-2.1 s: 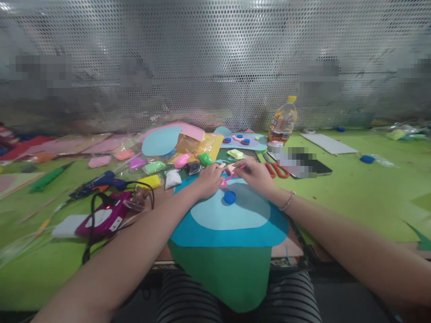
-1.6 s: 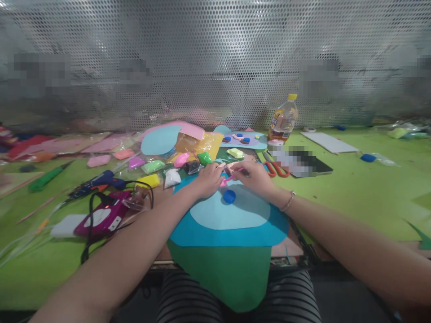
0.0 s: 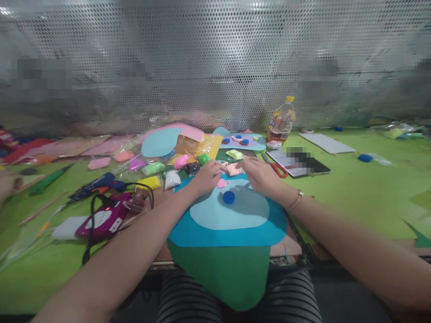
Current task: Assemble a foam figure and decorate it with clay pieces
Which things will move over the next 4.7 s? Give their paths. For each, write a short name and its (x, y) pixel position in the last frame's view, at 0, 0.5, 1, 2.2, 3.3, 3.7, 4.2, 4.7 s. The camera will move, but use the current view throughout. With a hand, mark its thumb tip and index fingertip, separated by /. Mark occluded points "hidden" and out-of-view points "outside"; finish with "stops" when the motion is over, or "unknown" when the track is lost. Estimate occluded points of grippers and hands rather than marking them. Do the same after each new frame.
flat pink clay piece: (222, 184) (222, 184) (222, 184) (222, 184) (229, 168) (230, 166) (231, 168) (233, 168)
left hand: (220, 173)/(227, 173) (218, 172)/(226, 171) (222, 169)/(226, 166) (222, 181)/(226, 169) (225, 167)/(220, 158) stops
right hand: (244, 171)/(235, 171) (230, 183)/(230, 183) (237, 171)/(237, 174) (242, 171)/(241, 174) (236, 166)/(237, 170) (233, 167)/(235, 172) (230, 171)/(232, 169) (230, 172)/(233, 162)

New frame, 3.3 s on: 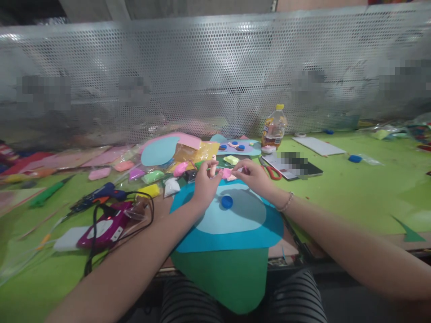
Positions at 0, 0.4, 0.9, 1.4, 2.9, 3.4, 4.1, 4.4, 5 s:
left hand: (222, 172)/(217, 165) (225, 172)/(218, 165) (225, 172)/(218, 167) (223, 172)/(217, 166) (227, 173)/(216, 167) (229, 176)/(217, 166) (228, 175)/(215, 166) (227, 175)/(215, 166) (232, 177)/(219, 167)
right hand: (233, 172)/(234, 175) (230, 173)/(232, 177) (227, 177)/(228, 174) (227, 177)/(229, 168) (229, 177)/(231, 167) (230, 182)/(229, 168) (233, 170)/(240, 178) (234, 169)/(238, 179) (231, 173)/(235, 178)

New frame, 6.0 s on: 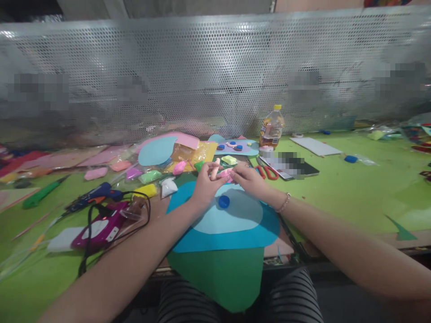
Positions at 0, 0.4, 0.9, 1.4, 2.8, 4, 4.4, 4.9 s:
small peach clay figure: (215, 170) (212, 169) (212, 169) (216, 172) (220, 176) (224, 176) stops
left hand: (230, 178)/(219, 168) (225, 174)/(214, 167) (226, 176)/(215, 167) (220, 167)/(217, 168) (222, 167)/(224, 173) (225, 167)/(227, 175) (227, 169)/(227, 177) (225, 169)/(224, 173)
right hand: (230, 173)/(236, 183) (231, 172)/(235, 182) (232, 171)/(233, 179) (233, 165)/(237, 176) (229, 173)/(232, 176) (227, 171)/(234, 175) (226, 174)/(232, 177) (231, 175)/(230, 168)

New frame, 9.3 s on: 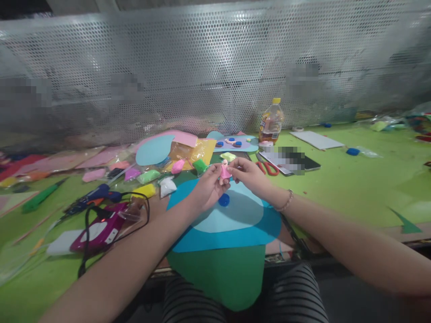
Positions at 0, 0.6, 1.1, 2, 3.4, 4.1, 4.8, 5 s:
small peach clay figure: (224, 170) (225, 170) (228, 168) (230, 169) (232, 168) (233, 167) (230, 168) (229, 168)
left hand: (223, 165)/(223, 173) (224, 166)/(223, 175) (227, 169)/(225, 178) (226, 170)/(230, 165) (233, 172)/(235, 176) (236, 174)/(239, 178) (235, 171)/(234, 179) (234, 170)/(234, 180)

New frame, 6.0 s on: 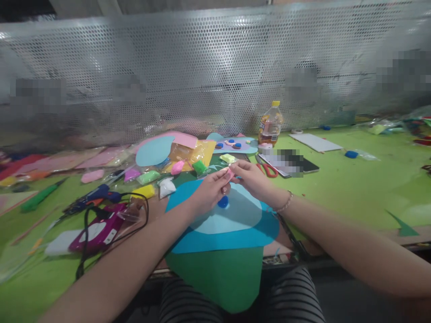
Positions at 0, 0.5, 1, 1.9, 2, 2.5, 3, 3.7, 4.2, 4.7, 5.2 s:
left hand: (233, 175)/(234, 180) (234, 180)/(237, 177) (236, 175)/(235, 183) (237, 186)/(242, 174) (236, 179)/(241, 175) (236, 179)/(239, 177) (233, 174)/(233, 174) (229, 176)/(230, 170) (230, 174)/(231, 173) (234, 179)/(233, 173) (229, 173)/(232, 174)
right hand: (231, 166)/(233, 174) (231, 163)/(233, 173) (226, 167)/(233, 177) (231, 163)/(234, 175) (231, 163)/(234, 175) (228, 167)/(231, 175) (231, 169)/(230, 164) (230, 176)/(227, 165) (230, 177)/(228, 168) (231, 171)/(228, 164) (232, 169)/(225, 162)

